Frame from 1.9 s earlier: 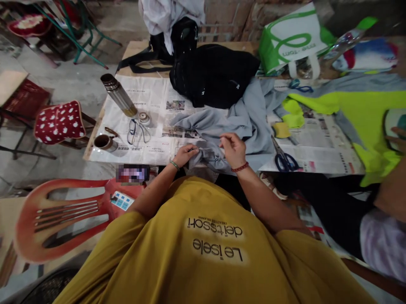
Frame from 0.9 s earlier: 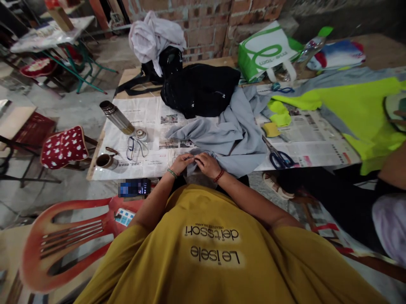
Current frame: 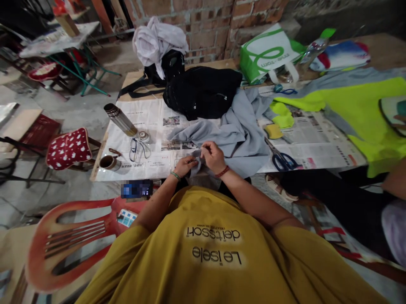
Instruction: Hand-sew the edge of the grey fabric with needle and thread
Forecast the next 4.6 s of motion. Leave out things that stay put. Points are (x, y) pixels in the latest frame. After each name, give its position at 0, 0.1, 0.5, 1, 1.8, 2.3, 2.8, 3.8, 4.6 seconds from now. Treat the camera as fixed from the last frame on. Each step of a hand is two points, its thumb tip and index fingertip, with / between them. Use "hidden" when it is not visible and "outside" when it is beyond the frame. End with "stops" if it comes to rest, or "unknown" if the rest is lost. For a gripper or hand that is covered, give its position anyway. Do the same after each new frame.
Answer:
sewing needle with thread: (201, 148) (202, 143) (223, 130) (222, 144) (215, 157) (216, 156) (217, 156) (210, 166) (202, 167)
left hand: (198, 162)/(196, 163) (198, 162)/(196, 163) (195, 161)/(194, 157) (194, 171)/(187, 150) (197, 176)/(194, 177) (195, 167)/(193, 167) (190, 161)/(187, 158) (189, 163)/(189, 163) (190, 167)/(194, 164)
right hand: (201, 148)/(201, 149) (203, 141)/(204, 142) (225, 126)/(225, 129) (223, 144)/(223, 143) (217, 157)/(217, 156) (217, 157)/(216, 157) (219, 157)/(219, 157) (213, 166)/(211, 167) (203, 169)/(200, 172)

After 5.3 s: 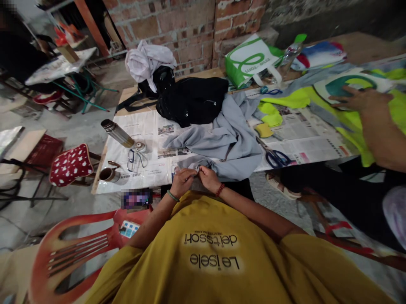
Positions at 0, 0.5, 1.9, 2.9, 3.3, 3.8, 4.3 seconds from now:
sewing needle with thread: (197, 171) (195, 169) (199, 156) (209, 133) (209, 134) (209, 132) (193, 155)
left hand: (191, 176)/(197, 175) (192, 171)/(194, 170) (196, 165)/(195, 164) (191, 164)/(189, 165) (190, 164)/(189, 164) (189, 165)/(188, 165) (193, 172)/(197, 170)
right hand: (198, 171)/(198, 175) (196, 171)/(194, 173) (198, 153)/(199, 155) (211, 131)/(211, 130) (212, 132)/(213, 131) (207, 130)/(209, 131) (194, 156)/(192, 156)

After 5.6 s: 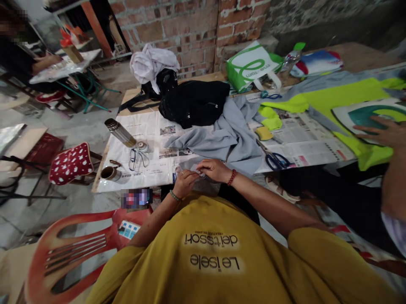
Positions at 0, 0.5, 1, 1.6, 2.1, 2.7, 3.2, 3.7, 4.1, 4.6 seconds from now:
sewing needle with thread: (196, 169) (197, 169) (198, 168) (195, 167) (204, 165) (193, 170) (192, 169) (192, 165) (190, 148) (217, 147)
left hand: (195, 178)/(200, 177) (194, 178)/(200, 177) (194, 179)/(200, 177) (192, 173)/(196, 170) (191, 169)/(190, 170) stops
right hand: (201, 170)/(195, 171) (198, 169)/(199, 166) (196, 167)/(202, 172) (195, 166)/(196, 171) (205, 167)/(203, 167) (194, 172)/(192, 172) (195, 170)/(192, 171) (194, 167)/(191, 169) (196, 149)/(197, 149) (218, 144)/(217, 146)

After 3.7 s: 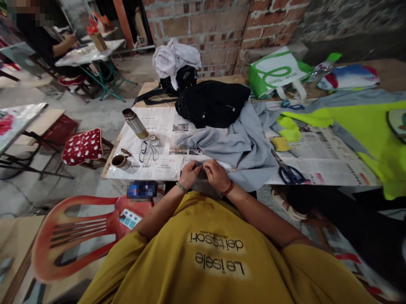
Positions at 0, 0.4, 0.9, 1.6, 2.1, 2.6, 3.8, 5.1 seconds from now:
sewing needle with thread: (203, 165) (206, 148) (232, 152) (204, 176) (205, 174) (205, 175) (206, 163) (210, 158)
left hand: (202, 167)/(202, 167) (202, 168)/(201, 168) (201, 169)/(199, 169) (200, 171)/(198, 168) (201, 172)/(200, 170) (201, 176)/(204, 175) unknown
right hand: (205, 168)/(202, 169) (212, 150)/(213, 150) (234, 149)/(232, 150) (205, 179)/(203, 181) (206, 177)/(205, 181) (205, 176)/(206, 180) (205, 163)/(207, 163) (208, 155)/(212, 157)

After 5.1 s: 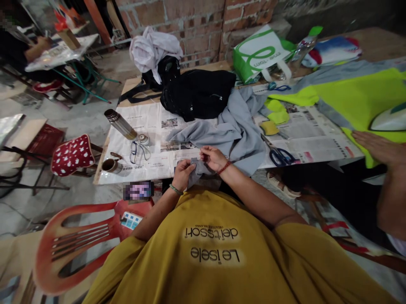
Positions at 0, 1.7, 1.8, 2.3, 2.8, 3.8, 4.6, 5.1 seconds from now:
grey fabric garment: (223, 133) (216, 131) (218, 132) (220, 141) (219, 137) stops
sewing needle with thread: (201, 150) hidden hidden hidden hidden (179, 167) (169, 176) (175, 172)
left hand: (196, 165)/(194, 165) (170, 121)/(171, 120) (171, 130)/(173, 127) (182, 171)/(189, 171) (181, 169)/(186, 172) (179, 167)/(181, 167) (167, 176)/(171, 176) (177, 173)/(178, 167)
right hand: (198, 148)/(203, 149) (246, 118)/(242, 118) (249, 126)/(244, 124) (246, 160)/(242, 159) (246, 160)/(243, 160) (246, 160)/(242, 160) (246, 160)/(242, 160) (229, 161)/(228, 156)

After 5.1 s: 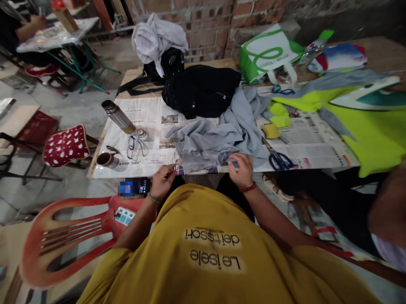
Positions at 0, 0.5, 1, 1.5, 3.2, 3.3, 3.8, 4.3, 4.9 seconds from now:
large blue-handled scissors: (276, 156) (276, 156) (276, 156) (276, 156) (272, 176) (271, 179) (221, 192) (207, 186) (221, 179)
sewing needle with thread: (173, 170) (183, 170) (180, 175) (188, 177) (189, 176) (190, 176) (187, 182) (187, 183) hidden
left hand: (175, 171)/(177, 165) (183, 172)/(185, 167) (176, 177)/(180, 178) (184, 180)/(186, 179) (187, 183)/(189, 176) (188, 183)/(190, 176) (188, 186)/(187, 181) stops
right hand: (230, 162)/(229, 157) (192, 175)/(189, 168) (206, 173)/(202, 173) (211, 178)/(206, 174) (267, 183)/(267, 176) (266, 191)/(266, 178) (222, 199)/(217, 191) (203, 190)/(204, 192) (218, 185)/(214, 179)

